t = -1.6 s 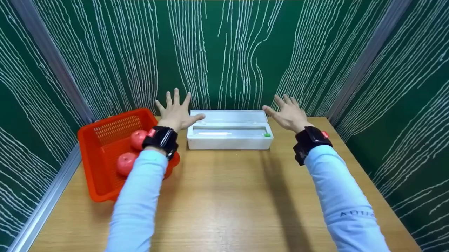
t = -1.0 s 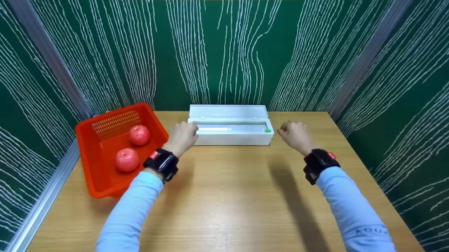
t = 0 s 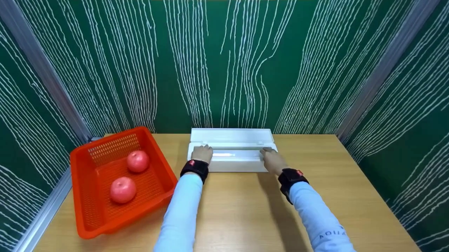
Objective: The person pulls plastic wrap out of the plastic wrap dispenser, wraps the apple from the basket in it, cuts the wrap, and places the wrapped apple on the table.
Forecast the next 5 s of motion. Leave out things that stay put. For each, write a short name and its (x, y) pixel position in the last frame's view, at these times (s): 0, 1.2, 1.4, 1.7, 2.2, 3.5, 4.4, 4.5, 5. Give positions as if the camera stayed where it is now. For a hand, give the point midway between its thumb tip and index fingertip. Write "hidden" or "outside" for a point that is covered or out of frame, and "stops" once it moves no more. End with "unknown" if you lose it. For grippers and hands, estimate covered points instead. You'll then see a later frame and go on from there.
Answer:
clear plastic wrap sheet: hidden hidden hidden (236, 152) (236, 150) (237, 146) (237, 140) (237, 139) (238, 134)
right hand: (272, 156) (273, 154) (274, 152) (275, 151) (276, 149) (281, 135) (286, 127) (286, 125) (288, 119)

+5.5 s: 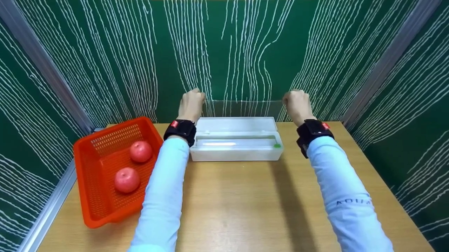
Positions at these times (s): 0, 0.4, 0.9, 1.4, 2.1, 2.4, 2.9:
clear plastic wrap sheet: (242, 119) (242, 116) (243, 112) (244, 109) (244, 104) (244, 101) (245, 98)
left hand: (211, 99) (210, 94) (207, 89) (211, 78) (210, 68) (209, 65) (210, 59)
right hand: (295, 99) (299, 95) (302, 88) (304, 82) (306, 72) (307, 67) (312, 62)

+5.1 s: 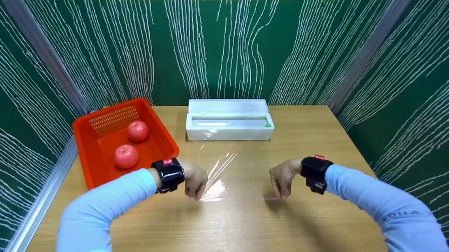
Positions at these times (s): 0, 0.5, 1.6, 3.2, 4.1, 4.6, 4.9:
red apple: (126, 156) (126, 156) (126, 156) hidden hidden hidden (230, 164)
right hand: (291, 196) (286, 202) (287, 206) (273, 187) (276, 177) (258, 180) (251, 174)

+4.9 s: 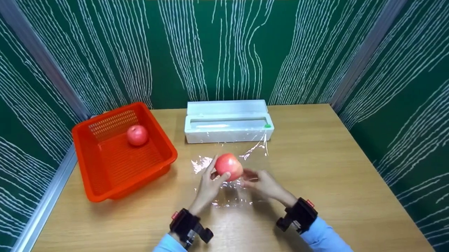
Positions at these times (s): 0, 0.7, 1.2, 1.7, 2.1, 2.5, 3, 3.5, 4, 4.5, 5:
red apple: (229, 167) (233, 171) (234, 177) (234, 183) (234, 184) (234, 185) (234, 185) (233, 184) (235, 183) (236, 186) (235, 179)
clear plastic wrap sheet: (231, 171) (231, 171) (231, 171) (231, 171) (231, 171) (231, 171) (231, 169) (230, 166) (232, 165) (232, 162) (231, 159)
left hand: (232, 161) (236, 168) (240, 175) (242, 180) (242, 182) (230, 192) (229, 199) (236, 190) (244, 183) (248, 185) (245, 178)
right hand: (250, 176) (249, 170) (248, 176) (249, 180) (249, 181) (258, 195) (256, 199) (254, 195) (253, 192) (261, 191) (266, 184)

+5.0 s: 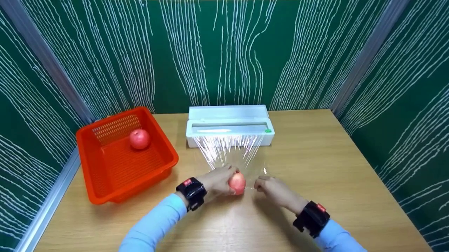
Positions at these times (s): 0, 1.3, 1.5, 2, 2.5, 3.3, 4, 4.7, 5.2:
red apple: (235, 183) (228, 167) (229, 166) (227, 161) (227, 160) (227, 160) (231, 156) (230, 152) (229, 149)
clear plastic wrap sheet: (232, 162) (230, 156) (230, 156) (229, 153) (226, 156) (227, 154) (229, 151) (230, 149) (229, 147)
left hand: (245, 182) (236, 156) (236, 153) (232, 151) (207, 166) (227, 164) (236, 156) (236, 150) (234, 148)
right hand: (266, 188) (241, 165) (240, 164) (238, 160) (238, 158) (238, 159) (240, 153) (242, 151) (241, 148)

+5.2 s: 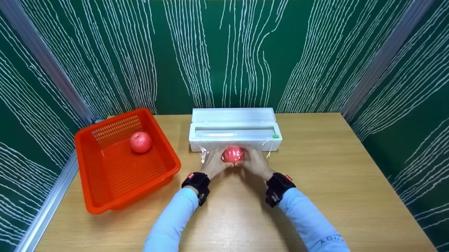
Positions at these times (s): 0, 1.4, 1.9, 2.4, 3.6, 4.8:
left hand: (239, 154) (240, 153) (240, 153) (239, 150) (242, 149) (254, 152)
right hand: (247, 154) (246, 148) (246, 147) (247, 147) (276, 136) (277, 138)

